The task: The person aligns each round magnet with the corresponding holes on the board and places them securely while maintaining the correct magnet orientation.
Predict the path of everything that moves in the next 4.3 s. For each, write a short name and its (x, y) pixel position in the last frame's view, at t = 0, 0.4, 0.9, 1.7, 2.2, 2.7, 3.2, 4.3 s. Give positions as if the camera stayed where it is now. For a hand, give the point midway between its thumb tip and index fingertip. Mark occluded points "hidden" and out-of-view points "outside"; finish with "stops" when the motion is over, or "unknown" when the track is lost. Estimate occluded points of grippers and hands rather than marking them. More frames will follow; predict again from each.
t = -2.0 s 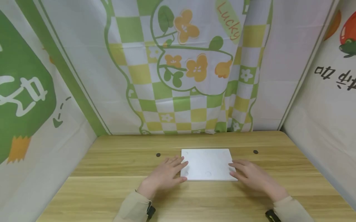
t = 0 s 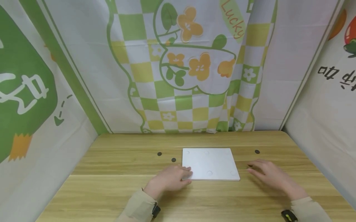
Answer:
right hand: (240, 165) (242, 164) (246, 165) (250, 167) (252, 168) (253, 170) (255, 173) (258, 176)

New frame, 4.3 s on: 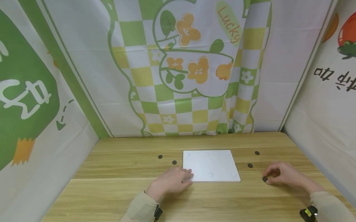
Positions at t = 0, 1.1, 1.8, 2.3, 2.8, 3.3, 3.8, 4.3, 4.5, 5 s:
round black magnet: (265, 179) (265, 179) (265, 179) (264, 180) (264, 179) (264, 179) (262, 178) (260, 177) (259, 175) (256, 175)
right hand: (258, 177) (258, 178) (258, 177) (258, 178) (257, 178) (257, 177) (256, 176) (254, 175) (253, 175) (251, 173)

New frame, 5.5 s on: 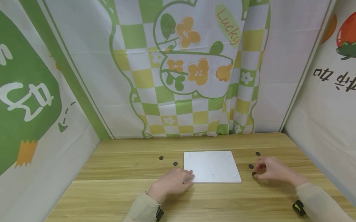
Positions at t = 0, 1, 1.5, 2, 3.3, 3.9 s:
round black magnet: (254, 174) (247, 172) (244, 172) (242, 172) (235, 174) (234, 175)
right hand: (248, 173) (241, 171) (238, 171) (236, 171) (229, 172) (229, 173)

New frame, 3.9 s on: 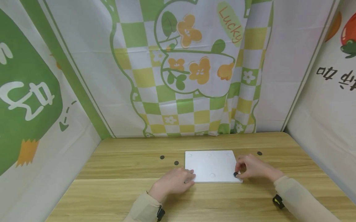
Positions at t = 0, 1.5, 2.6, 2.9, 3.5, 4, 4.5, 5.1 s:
right hand: (230, 173) (229, 173) (232, 171) (234, 171) (236, 170) (239, 169) (242, 168) (244, 166)

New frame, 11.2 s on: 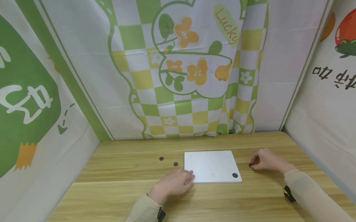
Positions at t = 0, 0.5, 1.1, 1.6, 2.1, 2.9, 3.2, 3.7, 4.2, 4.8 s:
round black magnet: (251, 165) (251, 165) (247, 163) (243, 161) (240, 159) (237, 158) (236, 157) (234, 156) (232, 155) (230, 154)
right hand: (245, 164) (245, 164) (241, 162) (237, 160) (234, 159) (232, 158) (231, 157) (228, 156) (226, 154) (225, 154)

